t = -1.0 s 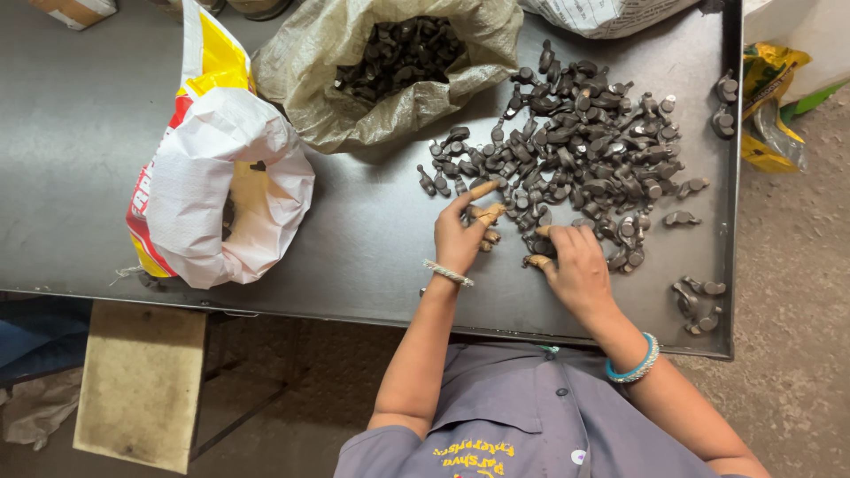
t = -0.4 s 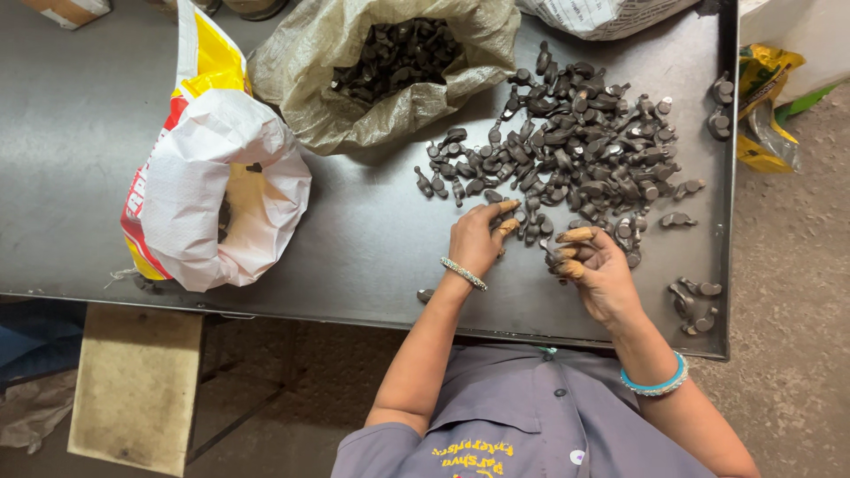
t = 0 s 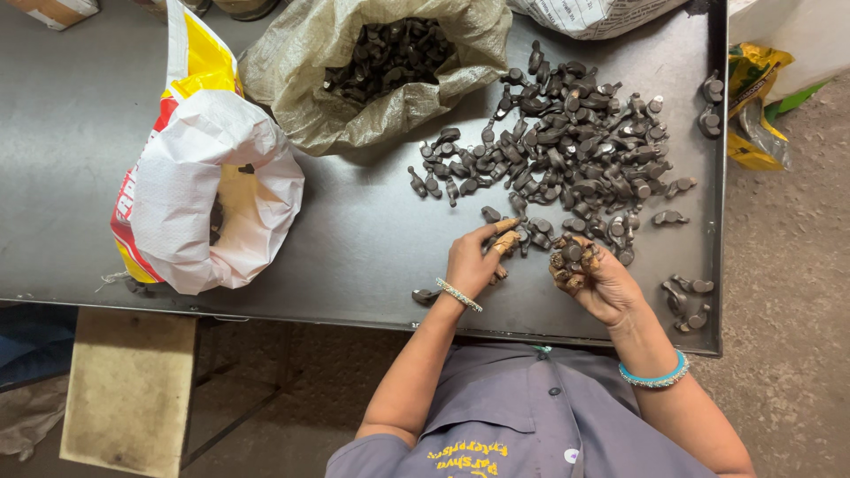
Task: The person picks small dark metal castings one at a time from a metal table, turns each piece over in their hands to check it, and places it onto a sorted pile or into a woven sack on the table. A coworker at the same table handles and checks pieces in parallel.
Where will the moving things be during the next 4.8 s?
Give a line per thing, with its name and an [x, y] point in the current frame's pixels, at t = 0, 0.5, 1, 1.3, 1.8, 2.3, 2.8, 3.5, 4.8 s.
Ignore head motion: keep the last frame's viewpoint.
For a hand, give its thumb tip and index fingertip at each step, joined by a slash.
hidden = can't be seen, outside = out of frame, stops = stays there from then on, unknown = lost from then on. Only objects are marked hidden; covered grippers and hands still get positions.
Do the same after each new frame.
handful of dark metal castings: [570, 259] [566, 261] [560, 267] [521, 275] [470, 263] [485, 261] [493, 266] [500, 271] [510, 279]
small dark metal casting: hidden hidden hidden hidden [535, 247] [552, 256] [552, 252] [550, 254] [533, 256]
left hand: [509, 238]/[510, 224] [486, 246]/[493, 236] [490, 243]/[501, 242] [496, 243]/[523, 254] [471, 237]/[479, 231] [495, 241]/[500, 232] [506, 249]/[510, 240] [509, 240]/[512, 247] [516, 242]/[528, 250]
right hand: [584, 252]/[566, 244] [583, 257]/[560, 244] [569, 269]/[566, 249] [541, 279]/[542, 256] [541, 261]/[536, 236] [541, 267]/[556, 241] [548, 264]/[575, 240] [545, 265]/[554, 238] [553, 253]/[549, 245]

